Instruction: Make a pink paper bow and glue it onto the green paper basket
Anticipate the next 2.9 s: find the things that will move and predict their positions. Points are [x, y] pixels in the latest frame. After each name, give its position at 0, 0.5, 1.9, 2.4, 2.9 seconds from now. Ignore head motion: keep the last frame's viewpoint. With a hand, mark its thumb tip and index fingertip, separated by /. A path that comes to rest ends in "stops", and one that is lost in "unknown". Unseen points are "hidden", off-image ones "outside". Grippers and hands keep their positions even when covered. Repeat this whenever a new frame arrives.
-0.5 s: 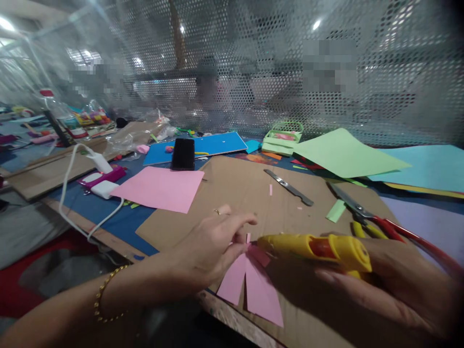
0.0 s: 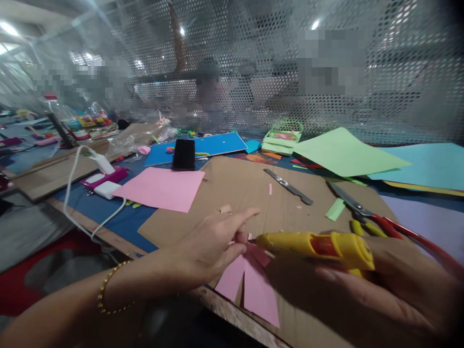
left hand: [241, 243]/[260, 213] [242, 240]/[259, 208] [236, 245]/[250, 254] [236, 244]/[248, 256] [232, 243]/[248, 255]

